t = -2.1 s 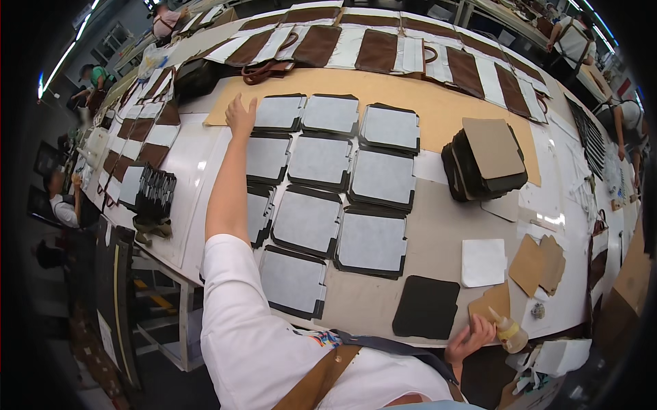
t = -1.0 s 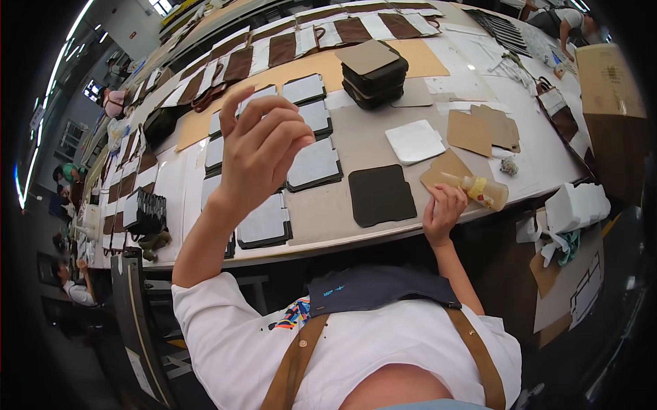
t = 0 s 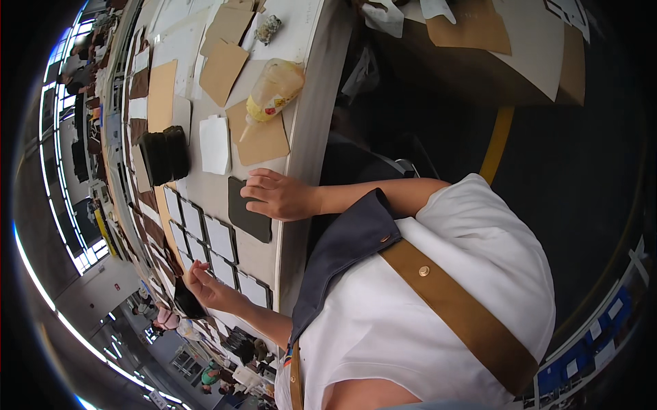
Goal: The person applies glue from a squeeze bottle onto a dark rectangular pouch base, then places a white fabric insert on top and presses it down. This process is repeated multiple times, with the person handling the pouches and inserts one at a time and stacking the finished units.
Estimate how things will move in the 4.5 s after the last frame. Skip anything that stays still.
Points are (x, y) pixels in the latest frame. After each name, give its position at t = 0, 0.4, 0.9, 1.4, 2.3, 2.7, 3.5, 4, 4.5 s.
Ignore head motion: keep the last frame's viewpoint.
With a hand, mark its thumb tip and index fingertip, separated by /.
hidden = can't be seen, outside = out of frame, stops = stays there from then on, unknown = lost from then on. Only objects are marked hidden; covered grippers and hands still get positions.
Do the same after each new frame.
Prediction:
glue squeeze bottle with yellow label: (272, 92) (272, 92) (272, 92) (272, 92) (272, 92) (299, 77) (263, 41) (226, 119) (227, 165)
left hand: (195, 271)/(196, 263) (190, 248)/(192, 242) (215, 221)/(223, 219) (239, 237)/(248, 234) (257, 246)/(263, 245) (258, 249)/(275, 245) (268, 238)/(275, 238) (272, 238)/(266, 240) (271, 238)/(262, 240)
right hand: (262, 210)/(252, 207) (265, 215)/(260, 211) (279, 213)/(265, 208) (281, 204)/(268, 203) (293, 67)/(284, 51) (296, 56)/(307, 24) (275, 20)/outside (222, 107)/(234, 50) (231, 166)/(236, 109)

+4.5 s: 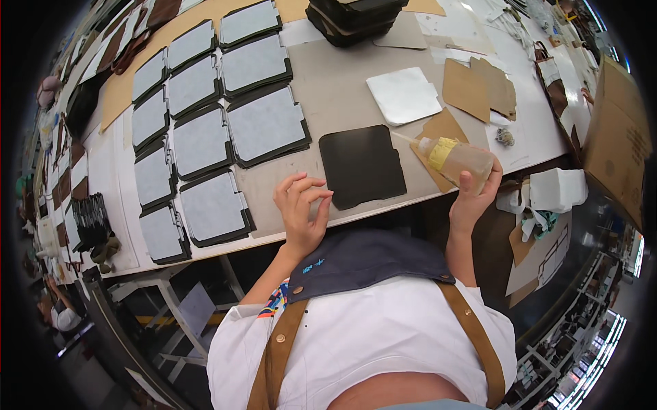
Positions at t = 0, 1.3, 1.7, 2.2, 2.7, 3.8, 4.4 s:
glue squeeze bottle with yellow label: (454, 159) (443, 158) (441, 158) (426, 162) (389, 164) (374, 134) (387, 174)
right hand: (463, 171)/(485, 151) (452, 163)/(475, 151) (450, 163)/(475, 152) (430, 169)/(461, 150) (394, 176)/(428, 144) (390, 137)/(397, 94) (416, 172)/(404, 124)

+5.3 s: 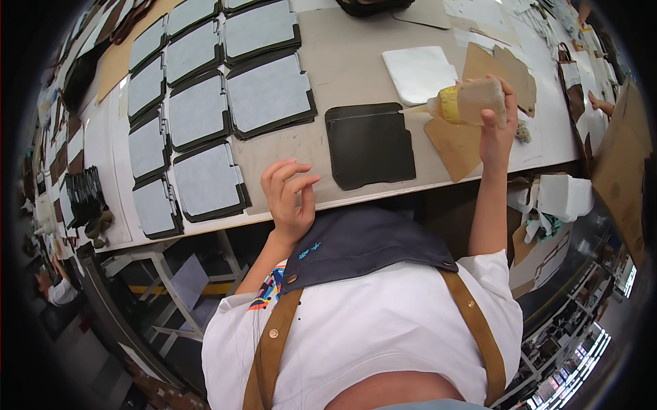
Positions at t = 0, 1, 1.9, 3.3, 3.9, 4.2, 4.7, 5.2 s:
glue squeeze bottle with yellow label: (464, 104) (471, 127) (468, 143) (453, 215) (406, 220) (416, 204) (495, 166) (498, 168)
left hand: (307, 182)/(314, 178) (306, 182)/(313, 178) (305, 181)/(312, 177) (305, 178)/(312, 177) (297, 180)/(297, 171) (296, 182)/(293, 170) (297, 182)/(300, 171) (341, 130)/(349, 109)
right hand: (484, 111)/(489, 78) (484, 144)/(492, 97) (485, 162)/(488, 107) (451, 228)/(487, 211) (394, 240)/(444, 213) (450, 226)/(456, 183) (512, 176)/(532, 179) (417, 94)/(423, 94)

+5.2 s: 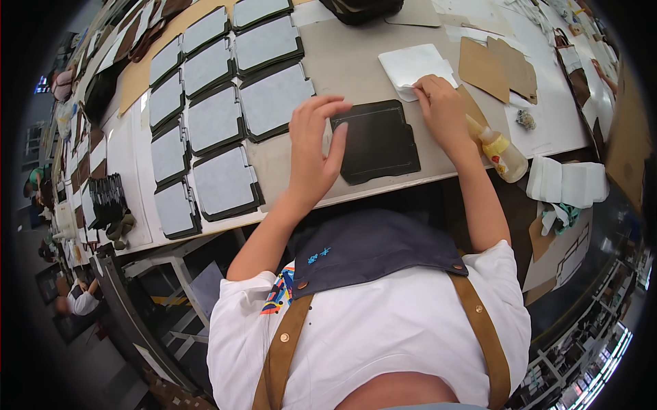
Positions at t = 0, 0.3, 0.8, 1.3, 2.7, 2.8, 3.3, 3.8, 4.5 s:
white fabric insert: (415, 68) (415, 73) (547, 59) (418, 88) (374, 141) stops
left hand: (342, 127)/(347, 107) (392, 96)/(405, 80) (401, 87)/(409, 72) (407, 94)/(417, 78) (349, 160)/(348, 138) (349, 160)/(347, 137) (352, 165)/(345, 141) stops
right hand: (415, 91)/(420, 90) (414, 79)/(424, 84) (558, 70)/(551, 71) (395, 127)/(398, 119) (397, 131)/(406, 131) (395, 130)/(404, 129) (395, 133)/(404, 130) (400, 131)/(403, 119) (400, 132)/(401, 121)

